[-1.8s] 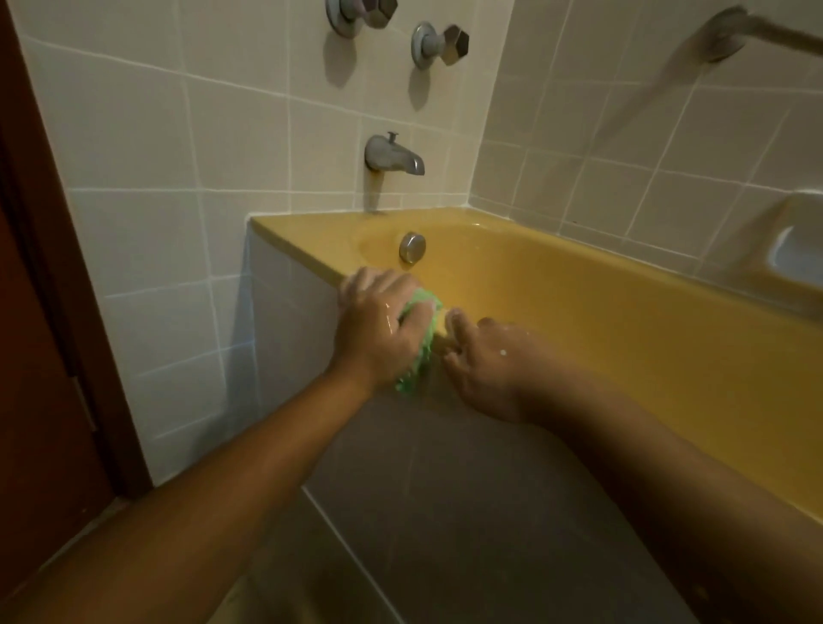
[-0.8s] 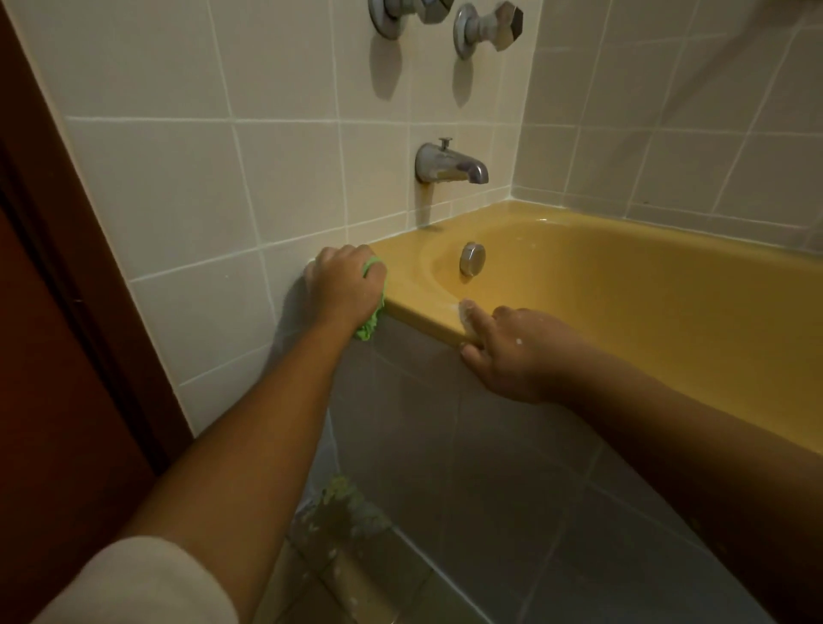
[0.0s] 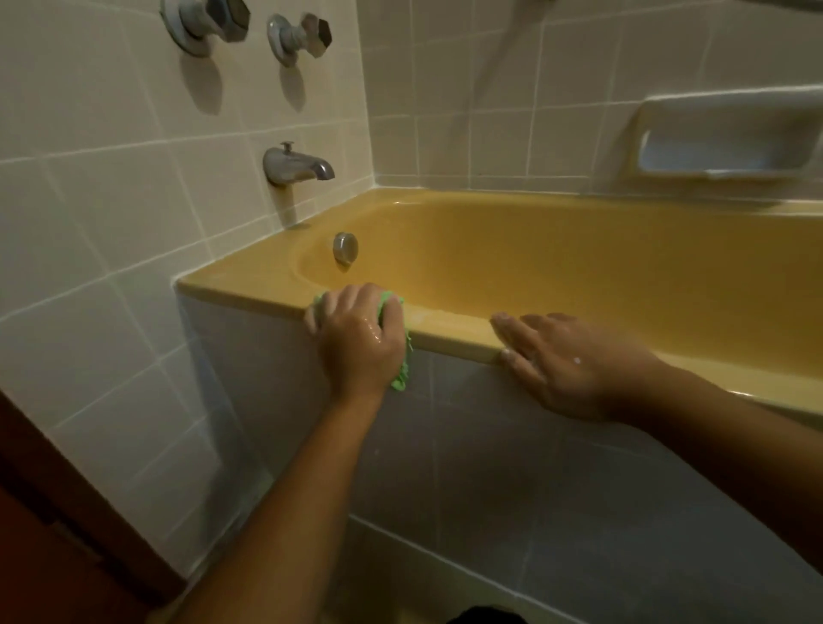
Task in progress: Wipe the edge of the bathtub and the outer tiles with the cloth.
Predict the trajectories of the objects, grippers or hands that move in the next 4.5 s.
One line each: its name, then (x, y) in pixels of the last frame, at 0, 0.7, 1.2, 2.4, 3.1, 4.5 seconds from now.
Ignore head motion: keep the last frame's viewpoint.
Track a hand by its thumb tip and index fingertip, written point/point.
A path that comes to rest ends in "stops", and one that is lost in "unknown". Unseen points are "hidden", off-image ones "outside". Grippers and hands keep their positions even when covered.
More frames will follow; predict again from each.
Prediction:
green cloth: (396, 340) (739, 415) outside outside outside outside
left hand: (382, 301)/(380, 316) (757, 367)/(710, 351) outside outside outside outside
right hand: (502, 352)/(493, 319) (811, 368)/(752, 362) outside outside outside unknown

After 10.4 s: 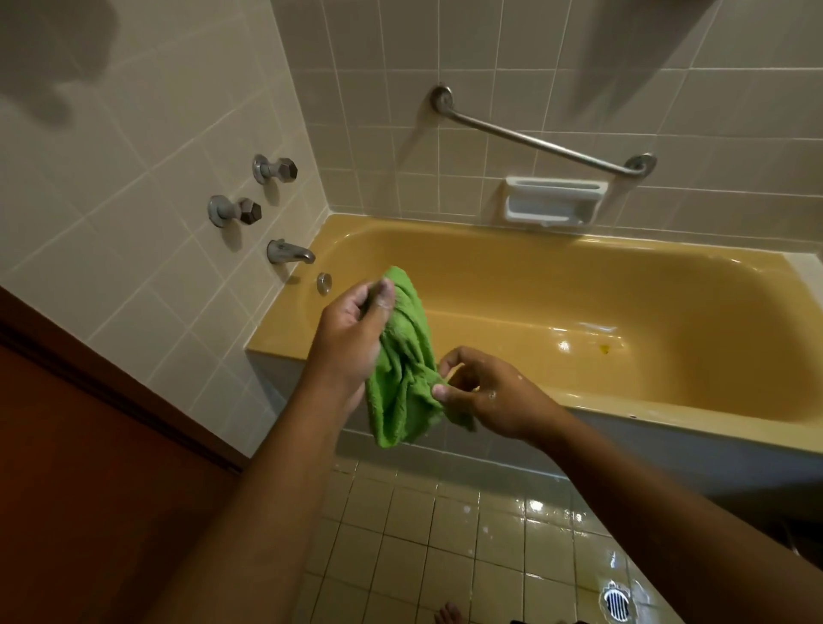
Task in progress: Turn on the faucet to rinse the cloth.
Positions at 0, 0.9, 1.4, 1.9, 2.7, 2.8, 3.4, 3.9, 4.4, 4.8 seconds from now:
green cloth: (404, 364) (390, 329) (384, 289) (371, 256) (372, 205) (372, 207) (363, 204) (326, 197) (296, 218) (287, 213)
left hand: (390, 284)/(405, 294) (368, 235)/(379, 243) (311, 233)/(300, 242) (368, 214)/(364, 211) (366, 187)/(367, 184) (359, 186)/(361, 188) (350, 199)/(341, 202) (322, 170)/(319, 171) (269, 183)/(266, 185) (263, 185)/(261, 192)
right hand: (435, 389)/(441, 382) (414, 330)/(427, 339) (405, 200)/(399, 225) (349, 178)/(351, 196) (352, 153)/(347, 168) (353, 160)/(349, 174) (367, 171)/(365, 179) (347, 215)/(342, 212) (279, 152)/(283, 166) (278, 161)/(277, 168)

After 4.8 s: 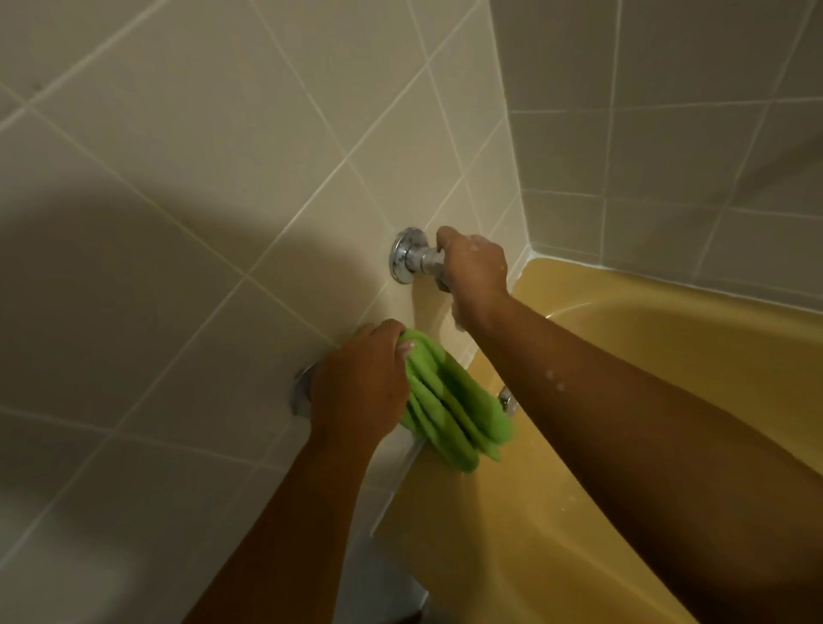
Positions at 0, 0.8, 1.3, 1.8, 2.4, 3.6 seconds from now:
green cloth: (450, 399) (451, 392) (449, 393) (453, 393) (460, 401) (533, 465)
hexagonal metal faucet knob: (446, 266) (451, 259) (447, 263) (441, 263) (449, 259) (442, 250)
left hand: (401, 333)/(399, 336) (401, 329)/(397, 331) (400, 327)/(396, 327) (402, 328)/(397, 331) (408, 327)/(398, 331) (522, 422)/(536, 434)
right hand: (443, 239)/(441, 253) (434, 245)/(449, 262) (414, 273)/(421, 250) (445, 276)/(428, 251) (426, 266)/(437, 251) (540, 436)/(518, 443)

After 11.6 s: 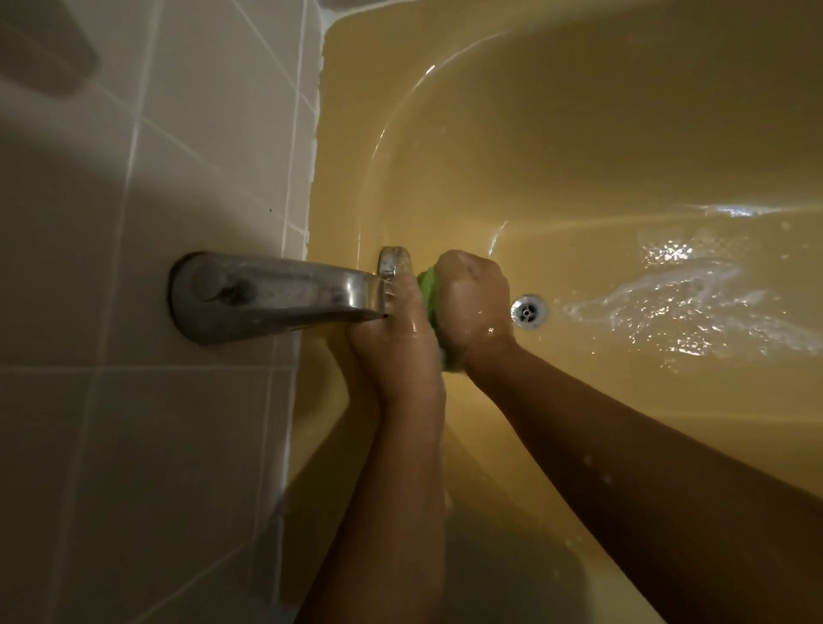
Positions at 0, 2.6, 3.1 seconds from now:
green cloth: (432, 309) (430, 292) (421, 293)
left hand: (403, 270)/(411, 277) (345, 251)/(390, 248) unknown
right hand: (442, 265)/(436, 293) (462, 269)/(432, 267) (402, 253)/(396, 256)

